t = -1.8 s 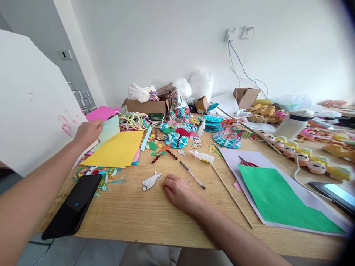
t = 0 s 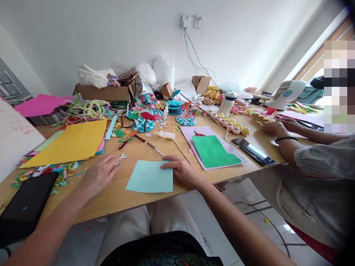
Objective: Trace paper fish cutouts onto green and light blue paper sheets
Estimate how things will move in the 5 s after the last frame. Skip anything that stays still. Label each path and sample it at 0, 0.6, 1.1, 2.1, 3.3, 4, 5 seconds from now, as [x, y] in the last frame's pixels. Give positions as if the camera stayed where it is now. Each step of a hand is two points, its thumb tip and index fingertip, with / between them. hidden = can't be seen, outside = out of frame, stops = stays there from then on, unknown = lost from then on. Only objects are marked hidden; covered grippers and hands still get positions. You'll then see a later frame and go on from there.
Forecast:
clear pen with black ends: [156, 149] [158, 150] [155, 143] [155, 171] [146, 163] [143, 169] [142, 175]
white paper fish cutout: [119, 160] [115, 162] [115, 162] [116, 159] [143, 178] [143, 182] [143, 183]
left hand: [120, 168]/[125, 163] [141, 187]/[146, 178] [128, 177]/[132, 167] [110, 162]/[118, 154] [125, 187]/[133, 185] [127, 197]/[138, 192] [126, 195]/[139, 191]
right hand: [174, 167]/[159, 169] [170, 154]/[165, 153] [166, 149]/[164, 150] [162, 175]/[159, 168] [152, 172]/[153, 175] [151, 175]/[151, 177] [149, 179]/[148, 181]

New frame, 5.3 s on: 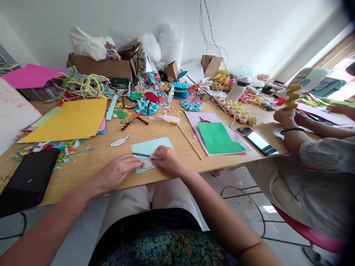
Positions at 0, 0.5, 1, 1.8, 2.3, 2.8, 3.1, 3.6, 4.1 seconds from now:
clear pen with black ends: [146, 156] [151, 149] [183, 122] [179, 151] [195, 146] [174, 160] [165, 161] [159, 166] [157, 166]
left hand: [132, 166]/[145, 167] [135, 166]/[147, 167] [142, 163]/[145, 170] [142, 162]/[147, 166] [145, 163]/[149, 167] stops
right hand: [152, 161]/[151, 162] [154, 156]/[153, 158] [185, 132]/[181, 119] [166, 153]/[166, 154] [181, 143]/[178, 141] [162, 163]/[161, 163] [154, 166]/[152, 167] [149, 169]/[145, 170] [147, 169]/[144, 169]

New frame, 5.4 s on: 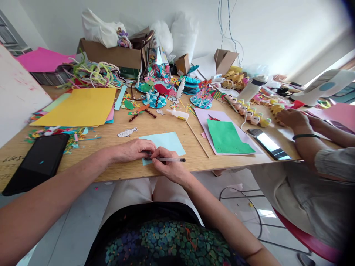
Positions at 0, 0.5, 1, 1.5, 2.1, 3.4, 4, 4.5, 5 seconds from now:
clear pen with black ends: [168, 160] [165, 160] [166, 161] [170, 161] [171, 160] [174, 160] [177, 158] [177, 156] [178, 154]
right hand: [154, 160]/[152, 161] [153, 162]/[152, 163] [154, 162]/[152, 163] [160, 163]/[158, 164] [163, 163]/[161, 164] [163, 163]/[164, 164] [166, 161]/[166, 162] [166, 160]/[165, 161] [167, 158]/[166, 159]

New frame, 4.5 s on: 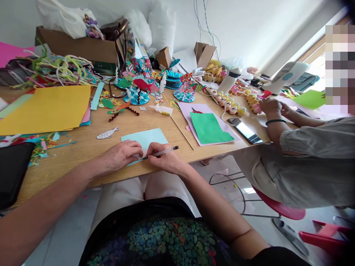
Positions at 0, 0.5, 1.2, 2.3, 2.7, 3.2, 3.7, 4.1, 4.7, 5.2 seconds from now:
clear pen with black ends: [161, 152] [162, 150] [163, 151] [165, 142] [165, 143] [166, 144] [165, 144] [169, 144] [174, 145] [176, 143]
white paper fish cutout: [141, 155] [142, 154] [143, 155] [144, 153] [144, 153] [145, 153] [146, 153] stops
left hand: [140, 157]/[141, 160] [140, 156]/[141, 160] [141, 156]/[142, 160] [141, 156]/[143, 161] [141, 156]/[143, 161] [142, 157]/[145, 161] [142, 157]/[145, 160] [142, 157]/[143, 161] [137, 155]/[151, 156] [137, 155]/[152, 156]
right hand: [150, 158]/[149, 159] [152, 156]/[151, 157] [151, 157]/[151, 158] [155, 150]/[154, 151] [156, 149]/[155, 150] [156, 150]/[155, 151] [155, 150]/[155, 151] [158, 150]/[158, 152] [163, 151]/[162, 152] [164, 148]/[163, 149]

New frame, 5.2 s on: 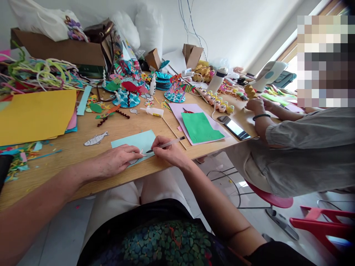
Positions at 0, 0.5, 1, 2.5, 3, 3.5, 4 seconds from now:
clear pen with black ends: [168, 144] [159, 147] [159, 147] [167, 148] [161, 147] [160, 146] [159, 145]

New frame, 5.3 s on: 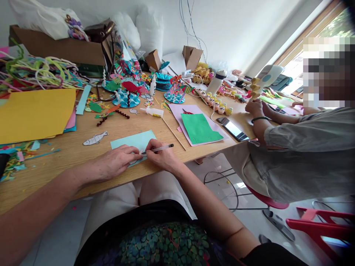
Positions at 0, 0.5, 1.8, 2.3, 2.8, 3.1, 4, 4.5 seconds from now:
clear pen with black ends: [159, 149] [158, 145] [156, 145] [157, 143] [155, 145] [154, 145] [151, 145] [155, 143]
left hand: [129, 160]/[144, 160] [128, 160]/[144, 160] [127, 160]/[144, 160] [129, 160]/[144, 161] [128, 161]/[143, 160] [128, 161]/[140, 161] [124, 163]/[137, 163] [122, 164]/[137, 162]
right hand: [147, 152]/[149, 154] [149, 148]/[149, 149] [147, 149]/[147, 150] [147, 147]/[147, 148] [144, 151]/[144, 152] [144, 151]/[144, 152] [142, 151]/[141, 151] [146, 150]/[145, 151]

